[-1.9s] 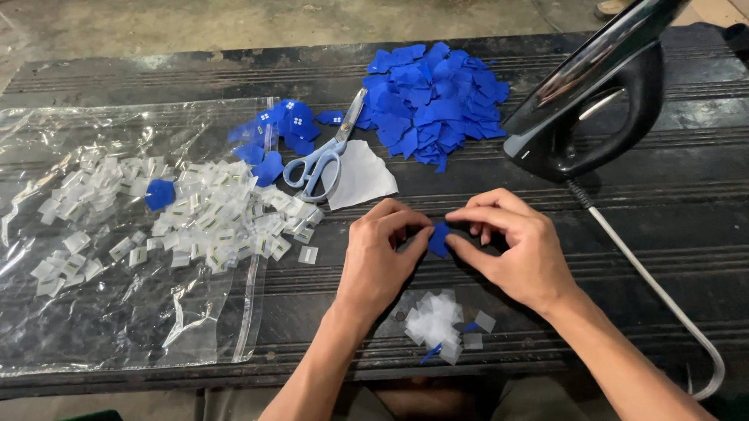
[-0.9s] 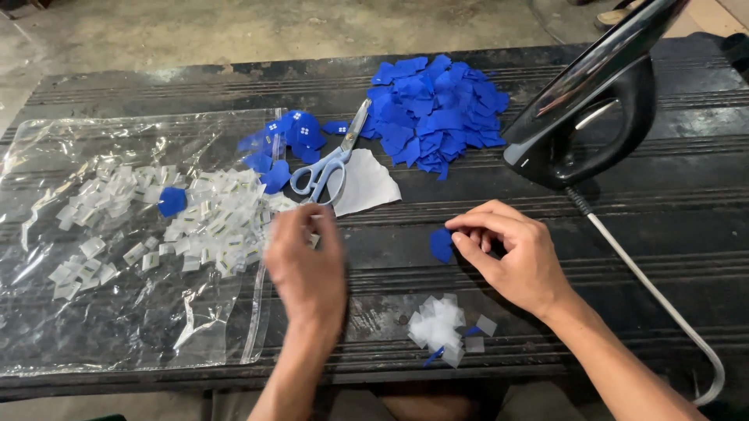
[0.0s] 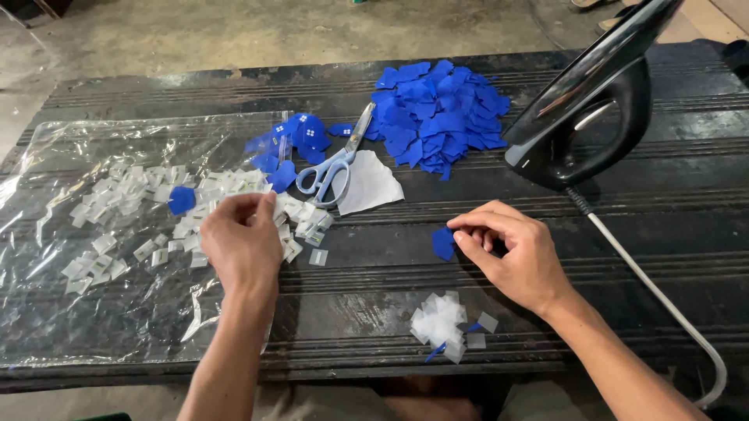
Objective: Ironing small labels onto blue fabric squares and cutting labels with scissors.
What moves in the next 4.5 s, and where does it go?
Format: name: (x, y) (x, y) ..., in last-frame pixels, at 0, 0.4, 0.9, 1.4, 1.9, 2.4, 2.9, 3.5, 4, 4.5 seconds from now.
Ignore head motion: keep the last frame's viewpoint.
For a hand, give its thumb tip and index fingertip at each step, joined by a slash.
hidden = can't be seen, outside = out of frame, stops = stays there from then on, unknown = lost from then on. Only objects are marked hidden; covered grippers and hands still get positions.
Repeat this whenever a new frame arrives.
small clear transfer label: hidden hidden hidden hidden (310, 207) (374, 212) (448, 217) (453, 226) (457, 226) (449, 231)
left hand: (273, 198)/(270, 202) (290, 198)/(274, 192) (280, 202)/(274, 191) (283, 203)/(287, 191) (303, 212)/(311, 208) (344, 195)/(341, 191) (454, 225)/(454, 208) (448, 235)/(450, 189) (446, 225)/(430, 186) (438, 224)/(421, 184)

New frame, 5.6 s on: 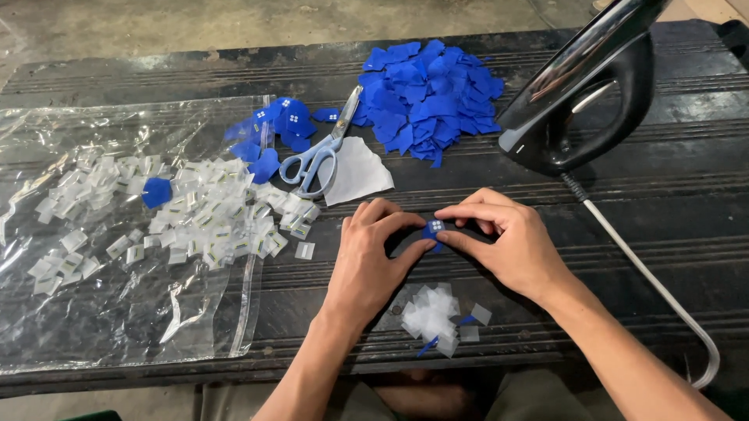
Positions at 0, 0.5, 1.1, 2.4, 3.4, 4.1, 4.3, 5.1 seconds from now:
left hand: (431, 242)/(423, 227) (432, 243)/(424, 226) (432, 244)/(423, 227) (432, 245)/(422, 228) (432, 244)/(422, 227) (433, 244)/(422, 228) (431, 245)/(421, 229) (401, 209)/(384, 182)
right hand: (441, 238)/(438, 215) (439, 234)/(435, 216) (438, 236)/(434, 216) (437, 238)/(433, 216) (440, 236)/(432, 217) (443, 244)/(442, 213) (440, 245)/(440, 216) (464, 201)/(449, 188)

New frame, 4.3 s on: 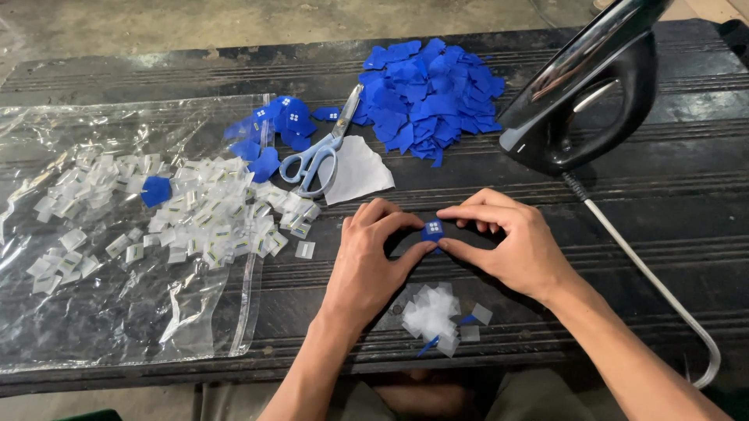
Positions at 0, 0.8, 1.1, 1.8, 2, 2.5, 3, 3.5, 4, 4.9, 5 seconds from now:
white pressing sheet: (358, 171) (366, 164) (431, 202) (441, 234) (441, 235) (438, 234) (442, 235) (441, 236) stops
black electric iron: (585, 88) (585, 88) (585, 88) (585, 88) (585, 88) (585, 88) (585, 88) (590, 85) (581, 85) (551, 205) (551, 206)
left hand: (432, 245)/(422, 229) (402, 209)/(385, 182) (453, 262)/(450, 228) (448, 255)/(426, 215) (448, 254)/(425, 215) (437, 246)/(423, 216) (439, 250)/(425, 218) (438, 252)/(424, 220) (440, 252)/(425, 219) (444, 258)/(424, 219) (445, 259)/(423, 219)
right hand: (441, 245)/(441, 216) (466, 201)/(450, 188) (478, 187)/(465, 172) (457, 223)/(452, 195) (456, 224)/(454, 198) (447, 229)/(453, 214) (502, 186)/(519, 176) (587, 130)/(624, 129) (615, 83)/(621, 107) (505, 195)/(560, 187) (505, 197)/(557, 187)

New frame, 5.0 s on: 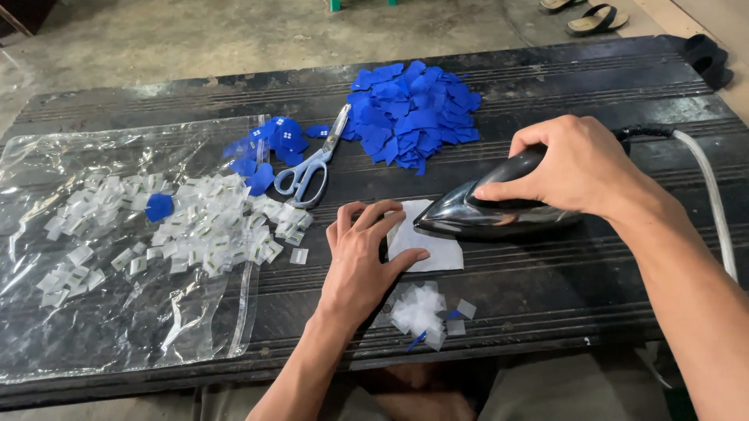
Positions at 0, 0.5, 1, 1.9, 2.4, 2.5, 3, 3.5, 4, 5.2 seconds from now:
white pressing sheet: (424, 240) (423, 239) (423, 238) (422, 238) (423, 238) (423, 239) (424, 236) (424, 235) (426, 235) (415, 224)
black electric iron: (515, 199) (513, 197) (507, 198) (511, 198) (512, 196) (509, 198) (520, 150) (527, 95) (546, 102) (546, 107)
left hand: (427, 255)/(407, 221) (428, 255)/(406, 219) (428, 255)/(407, 221) (428, 255)/(405, 220) (427, 255)/(406, 219) (427, 255)/(406, 220) (428, 255)/(405, 220) (428, 255)/(406, 221) (428, 253)/(406, 219) (403, 235)/(400, 240)
right hand: (477, 195)/(523, 184) (476, 196)/(525, 185) (467, 200)/(510, 187) (475, 201)/(516, 190) (475, 198)/(517, 187) (473, 202)/(512, 189) (503, 119)/(535, 135) (574, 58)/(572, 103) (610, 85)/(582, 117) (446, 237)/(442, 238)

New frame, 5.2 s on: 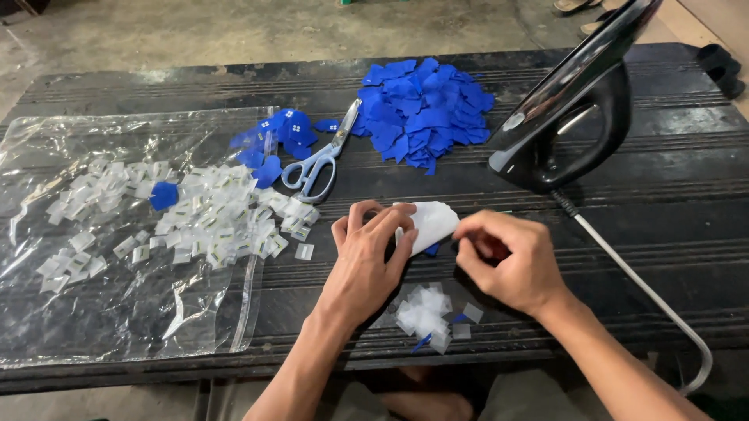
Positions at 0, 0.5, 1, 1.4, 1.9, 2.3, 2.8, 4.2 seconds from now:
small blue fabric piece: (433, 248) (427, 246) (426, 239) stops
white pressing sheet: (426, 225) (423, 219) (367, 186) (355, 186) (366, 167) stops
left hand: (414, 235)/(410, 241) (411, 226)/(405, 233) (367, 206)/(366, 200) (370, 208)/(371, 214) (396, 213)/(373, 191) (395, 212)/(365, 186) (382, 212)/(343, 191) (423, 246)/(420, 225)
right hand: (457, 240)/(453, 241) (438, 254)/(432, 251) (442, 248)/(430, 247) (443, 246)/(431, 243) (442, 245)/(430, 244) (441, 244)/(431, 244) (441, 243)/(430, 243) (437, 238)/(431, 214)

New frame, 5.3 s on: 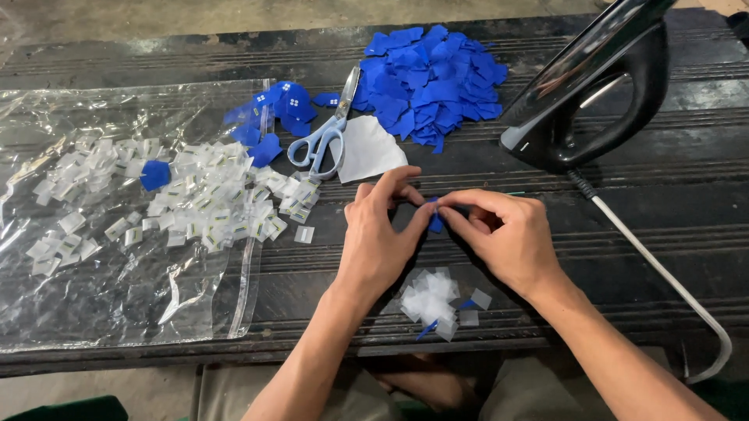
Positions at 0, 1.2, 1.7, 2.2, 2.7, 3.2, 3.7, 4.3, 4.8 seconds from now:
small blue fabric piece: (434, 218) (428, 205) (440, 210) (444, 211) (442, 210) (441, 204) (440, 205) (443, 204) (432, 196)
small clear transfer label: (434, 202) (436, 202) (443, 201) (446, 201) (441, 196) (442, 194) (443, 195) (454, 190) hidden
left hand: (434, 210)/(421, 176) (442, 212)/(423, 172) (432, 208)/(429, 175) (434, 205)/(436, 194) (431, 201)/(436, 194) (434, 202)/(436, 192) (433, 203)/(437, 195) (427, 202)/(435, 193) (410, 198)/(423, 190)
right hand: (445, 209)/(440, 200) (450, 206)/(447, 199) (450, 196)/(444, 187) (455, 196)/(451, 176) (445, 204)/(450, 197) (444, 205)/(450, 202) (443, 200)/(447, 198) (463, 191)/(459, 189) (465, 293)/(465, 290)

